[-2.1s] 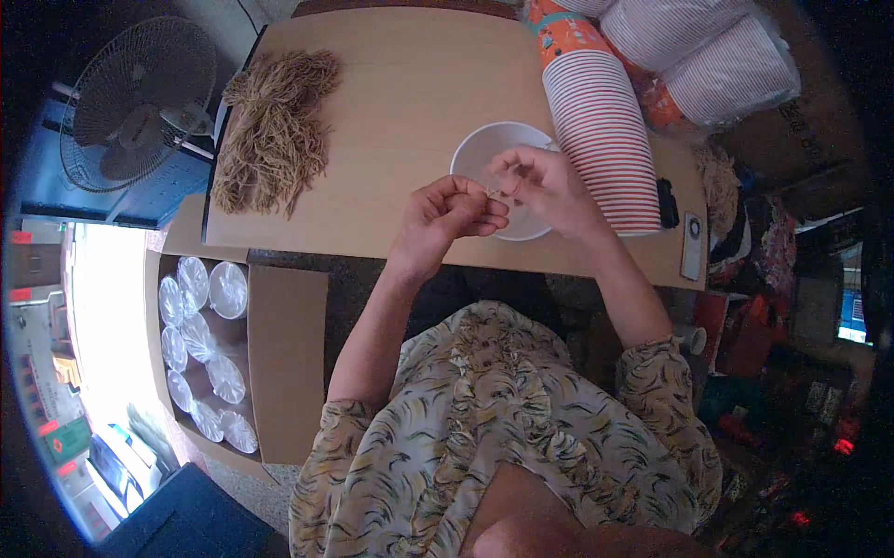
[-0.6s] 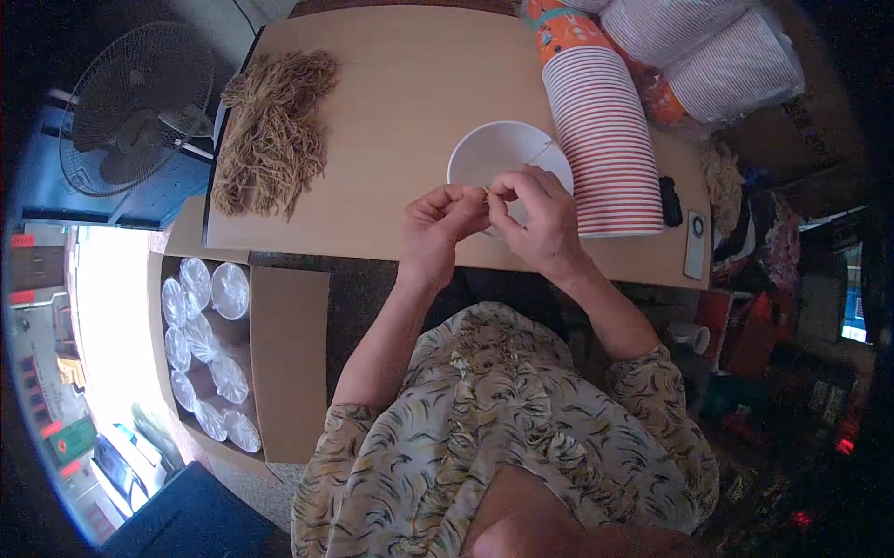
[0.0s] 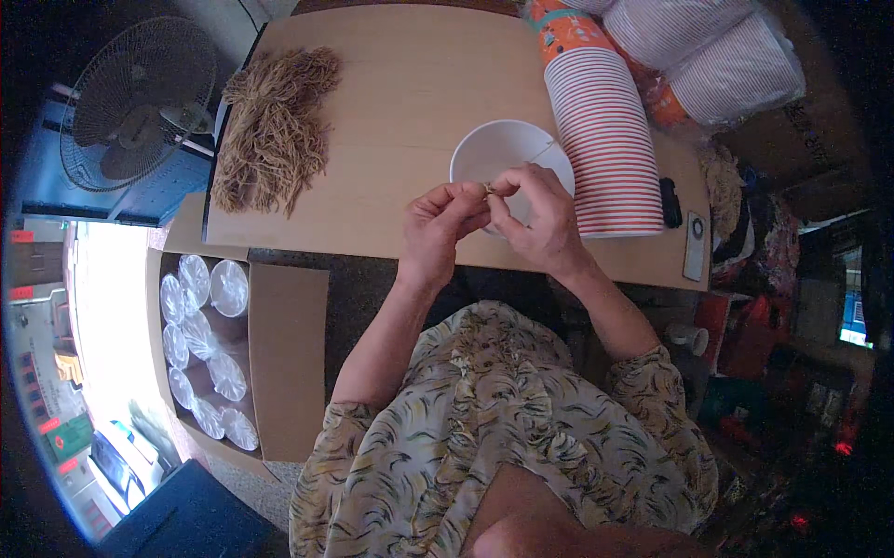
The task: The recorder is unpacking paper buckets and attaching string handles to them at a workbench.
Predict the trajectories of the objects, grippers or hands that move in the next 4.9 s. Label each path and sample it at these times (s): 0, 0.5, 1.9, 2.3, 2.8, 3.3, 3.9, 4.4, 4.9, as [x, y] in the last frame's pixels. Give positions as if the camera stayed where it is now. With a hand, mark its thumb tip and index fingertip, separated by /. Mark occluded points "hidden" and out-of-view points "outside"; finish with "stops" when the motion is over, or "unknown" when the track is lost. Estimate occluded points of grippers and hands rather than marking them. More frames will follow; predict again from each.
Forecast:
piece of brown twine: [489, 191] [489, 193] [493, 197] [494, 195] [497, 194] [499, 192] [495, 202] [517, 198] [499, 188]
left hand: [469, 190]/[480, 191] [482, 198]/[486, 192] [480, 195]/[487, 199] [477, 190]/[485, 192] [477, 189]/[488, 193] [484, 200]/[482, 177] [489, 204]/[477, 180] [492, 209]/[492, 186] [472, 198]/[477, 180]
right hand: [498, 201]/[506, 188] [500, 197]/[504, 189] [503, 200]/[506, 182] [514, 195]/[518, 177] [517, 186]/[514, 173] [516, 193]/[503, 177] [508, 203]/[503, 193] [531, 182]/[533, 170] [520, 185]/[516, 165]

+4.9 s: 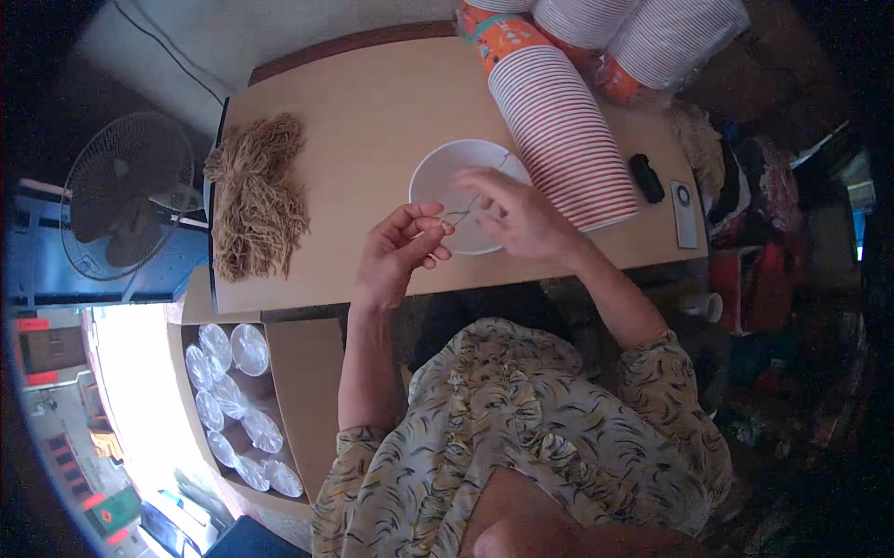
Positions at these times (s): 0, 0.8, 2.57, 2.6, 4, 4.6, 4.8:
piece of brown twine: [460, 215] [457, 195] [467, 233] [469, 233] [475, 207] [463, 203] [465, 205]
left hand: [435, 230]/[438, 212] [444, 212]/[451, 220] [447, 223]/[460, 235] [445, 222]/[459, 234] [451, 228]/[453, 224] [458, 218]/[455, 210] [464, 219]/[453, 205]
right hand: [475, 208]/[467, 190] [474, 190]/[474, 184] [483, 235]/[483, 226] [484, 237]/[485, 228] [479, 200]/[477, 202] [463, 198]/[463, 205] [466, 199]/[468, 205]

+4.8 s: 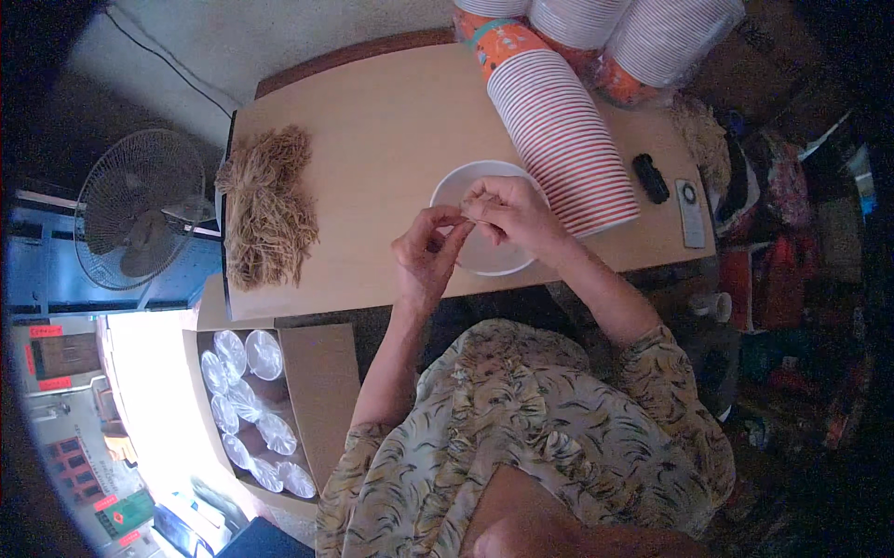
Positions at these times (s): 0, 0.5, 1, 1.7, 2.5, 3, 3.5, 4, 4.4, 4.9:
piece of brown twine: [467, 213] [472, 214] [475, 218] [479, 231] [486, 222] stops
left hand: [467, 227]/[455, 213] [461, 226]/[460, 222] [459, 224]/[455, 217] [464, 229]/[466, 227] stops
right hand: [468, 207]/[470, 213] [469, 212]/[473, 220] [473, 216]/[476, 226] [481, 236]/[480, 225] [483, 222]/[486, 226] [494, 207]/[489, 216] [490, 227]/[485, 226] [489, 233]/[489, 233] [493, 215]/[488, 221] [488, 218]/[484, 223]

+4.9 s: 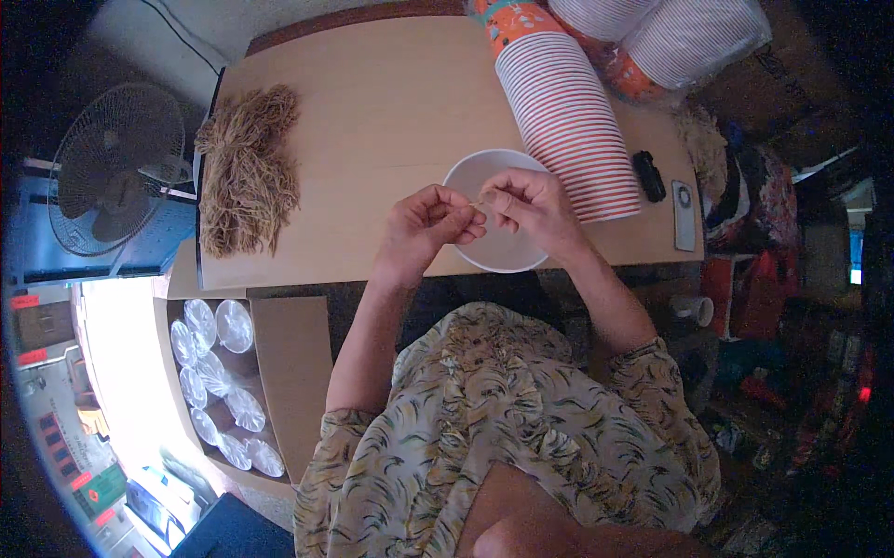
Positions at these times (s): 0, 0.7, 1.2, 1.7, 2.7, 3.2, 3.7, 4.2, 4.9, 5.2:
orange paper bucket with white interior: [499, 211] [499, 211] [501, 208] [471, 171] [358, 40] stops
piece of brown twine: [482, 204] [480, 192] [531, 173] [493, 131] [324, 82] stops
orange paper bucket with white interior: hidden hidden hidden hidden hidden hidden [576, 207] [575, 202] [600, 285] [519, 264]
left hand: [467, 208]/[469, 204] [470, 206]/[473, 205] [446, 229]/[445, 222] [448, 232]/[447, 216] [307, 94]/[307, 93] [496, 196]/[495, 188] [536, 219]/[532, 214] [536, 217]/[531, 215] [547, 275]/[550, 241] [454, 259]/[466, 252]
right hand: [487, 196]/[482, 201] [490, 186]/[484, 183] [542, 180]/[537, 177] [498, 140]/[496, 136] [631, 217]/[630, 211] [620, 230]/[632, 219] [612, 200]/[618, 204] [613, 199]/[621, 208] [644, 300]/[652, 266] [537, 342]/[572, 232]

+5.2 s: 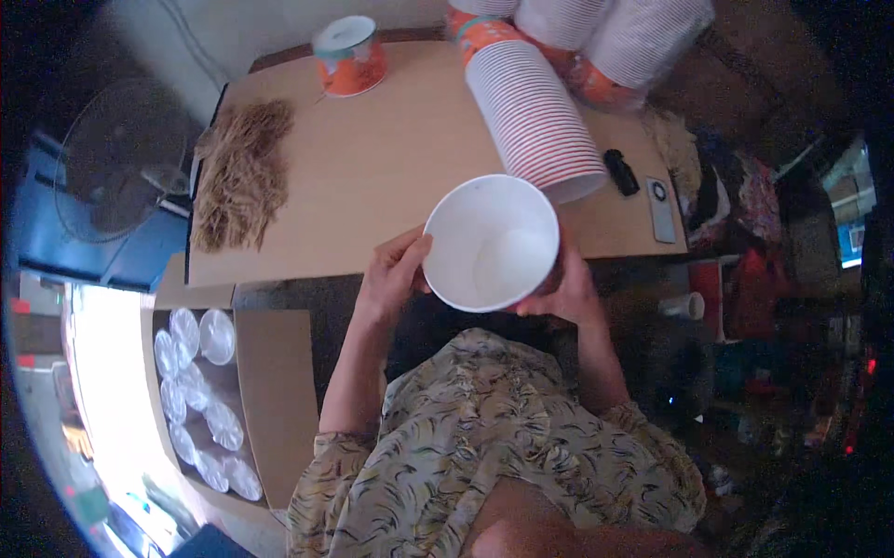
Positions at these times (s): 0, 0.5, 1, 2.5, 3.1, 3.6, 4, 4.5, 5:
orange paper bucket with white interior: [493, 243] [455, 225] [429, 187] [432, 182] [428, 181] stops
piece of brown twine: hidden hidden hidden hidden [253, 209] [393, 263] [464, 276] [459, 274] [457, 270]
left hand: [428, 237]/[441, 237] [380, 213]/[387, 201] [429, 237]/[431, 226] [264, 228]/[262, 230] [265, 226]/[264, 226] [464, 312]/[460, 306] [438, 294]/[435, 291] [449, 286]/[443, 285] [453, 282]/[447, 283]
right hand: [517, 319]/[544, 212] [473, 237]/[504, 175] [446, 240]/[467, 185] [444, 241]/[467, 198] [443, 237]/[467, 194] [452, 278]/[443, 261] [482, 278]/[489, 282] [481, 287]/[468, 275] [475, 285]/[464, 278]

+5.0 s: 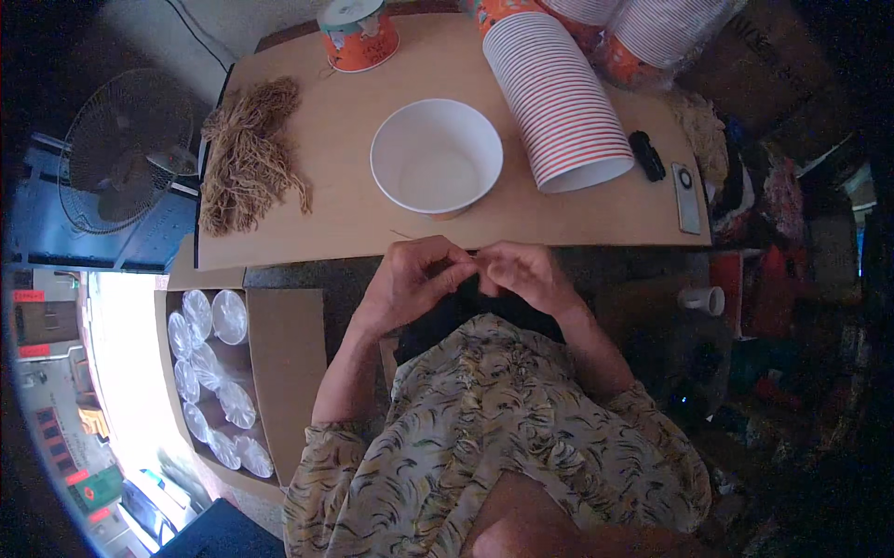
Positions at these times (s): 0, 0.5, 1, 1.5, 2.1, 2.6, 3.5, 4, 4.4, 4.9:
orange paper bucket with white interior: [436, 158] [436, 158] [442, 178] [442, 185] [445, 180] [416, 169] [412, 157] stops
piece of brown twine: [472, 255] [495, 260] [476, 245] [466, 246] [461, 241] [474, 215] [476, 245] [504, 237] [502, 236] [494, 217]
left hand: [467, 269]/[461, 269] [447, 230]/[441, 210] [431, 255]/[442, 234] [433, 265]/[441, 240] [432, 258]/[450, 237] [435, 230]/[446, 216] [441, 209]/[450, 187] [465, 216]/[464, 228] [466, 218]/[468, 226] [457, 221]/[462, 216]
right hand: [490, 271]/[479, 262] [500, 227]/[501, 229] [473, 217]/[483, 218] [470, 225]/[478, 224] [467, 227]/[475, 223] [483, 218]/[479, 210] [482, 249]/[489, 253] [503, 206]/[492, 195] [500, 225]/[498, 210] [496, 216]/[499, 215]

